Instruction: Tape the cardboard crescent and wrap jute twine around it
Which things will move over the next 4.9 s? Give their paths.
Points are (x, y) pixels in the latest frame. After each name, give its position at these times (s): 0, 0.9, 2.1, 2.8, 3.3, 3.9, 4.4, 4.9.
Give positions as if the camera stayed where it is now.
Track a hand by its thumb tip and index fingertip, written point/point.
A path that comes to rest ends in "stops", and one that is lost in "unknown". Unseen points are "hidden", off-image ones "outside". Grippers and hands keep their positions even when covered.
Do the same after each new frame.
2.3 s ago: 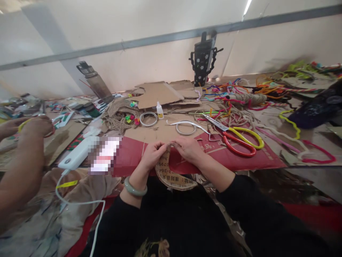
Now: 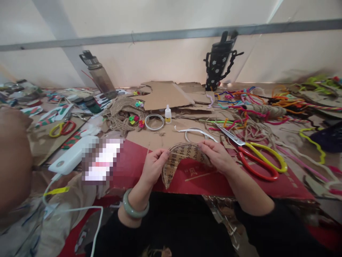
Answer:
cardboard crescent: (183, 151) (186, 148) (192, 146) (194, 143) (188, 154) stops
thick jute cord piece: hidden hidden hidden hidden hidden hidden (253, 120) (274, 84)
left hand: (170, 151)/(171, 157) (169, 152)/(169, 159) (172, 156)/(171, 164) (172, 156)/(172, 167) (161, 151)/(162, 151) (165, 152)/(166, 153) (167, 152)/(166, 154) (166, 152)/(166, 156)
right hand: (197, 144)/(194, 149) (202, 140)/(198, 141) (205, 138)/(203, 138) (208, 136)/(203, 136) (197, 144)/(195, 151) (253, 125)/(251, 126) (254, 120)/(251, 122) (263, 95)/(261, 98)

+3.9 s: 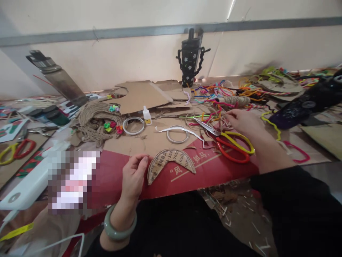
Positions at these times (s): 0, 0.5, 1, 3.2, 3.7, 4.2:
thick jute cord piece: hidden (226, 111) (236, 78) (235, 113) (237, 112) (245, 88)
right hand: (225, 116)/(225, 117) (226, 111)/(224, 113) (229, 88)/(228, 90) (237, 112)/(235, 115) (239, 114)/(237, 115) (248, 82)/(241, 82)

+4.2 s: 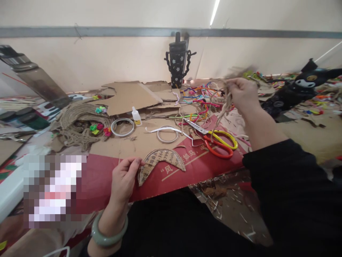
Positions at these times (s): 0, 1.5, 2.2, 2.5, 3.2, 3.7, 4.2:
thick jute cord piece: (227, 89) hidden (204, 95) (215, 105) (225, 105) (248, 67) (213, 88)
left hand: (138, 159)/(140, 161) (125, 154)/(128, 157) (132, 154)/(130, 152) (133, 155)/(133, 153) stops

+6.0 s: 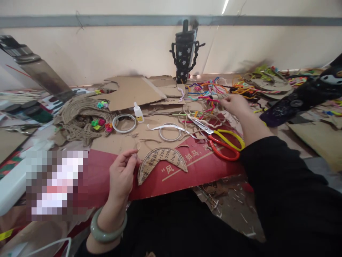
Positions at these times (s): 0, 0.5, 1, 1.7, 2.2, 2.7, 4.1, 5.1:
spool of jute twine: (229, 99) (229, 99) (229, 99) (226, 107) (220, 107) (229, 111) stops
thick jute cord piece: (220, 101) (235, 80) hidden hidden hidden hidden hidden hidden
thin jute twine strand: hidden hidden hidden (227, 89) (220, 86) (143, 152) (131, 144) (90, 200)
left hand: (135, 154)/(135, 151) (135, 154)/(136, 151) (136, 153)/(136, 151) (135, 153)/(136, 151) (136, 153)/(137, 150) (141, 155)/(143, 152) (102, 153)/(103, 155) (83, 214)/(74, 203)
right hand: (219, 101)/(221, 104) (232, 79)/(232, 83) (218, 108)/(223, 107) (226, 91)/(226, 90) (224, 92)/(218, 88) (146, 158)/(138, 153) (160, 135)/(158, 136) (216, 139)/(216, 132)

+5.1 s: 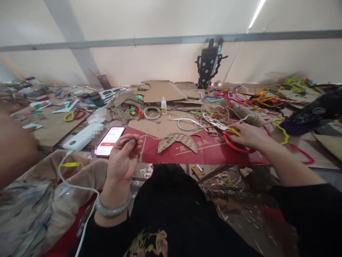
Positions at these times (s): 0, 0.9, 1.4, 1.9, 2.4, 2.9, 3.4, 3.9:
large red and yellow scissors: (229, 131) (259, 156) (209, 197) (195, 207) (169, 206) (161, 202) (160, 203) (154, 204)
thin jute twine strand: (140, 137) (167, 171) (164, 180) (152, 198) (124, 200) (116, 201) (115, 202) (111, 200)
left hand: (138, 140)/(132, 137) (163, 172)/(160, 167) (165, 189)/(161, 177) (157, 205)/(151, 191) (125, 205)/(125, 196) (118, 207)/(118, 197) (117, 200)/(115, 200) (114, 193)/(111, 199)
right hand: (228, 134)/(230, 129) (256, 162)/(252, 146) (198, 206)/(202, 182) (187, 219)/(190, 194) (163, 220)/(164, 193) (155, 217)/(157, 192) (155, 219)/(156, 192) (150, 219)/(151, 194)

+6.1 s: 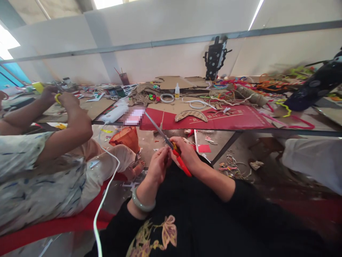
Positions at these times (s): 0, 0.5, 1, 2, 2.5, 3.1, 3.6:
large red and yellow scissors: (172, 146) (187, 148) (183, 151) (173, 156) (174, 155) (174, 153) (170, 154)
thin jute twine strand: (168, 148) (154, 142) (146, 146) (148, 148) (149, 149) (142, 145) (136, 144)
left hand: (169, 146)/(171, 153) (146, 137)/(147, 138) (130, 135)/(131, 136) (143, 142)/(142, 144) (145, 144)/(142, 145) (146, 146)/(142, 148) (140, 147)/(139, 146)
right hand: (171, 151)/(168, 141) (183, 152)/(181, 148) unknown

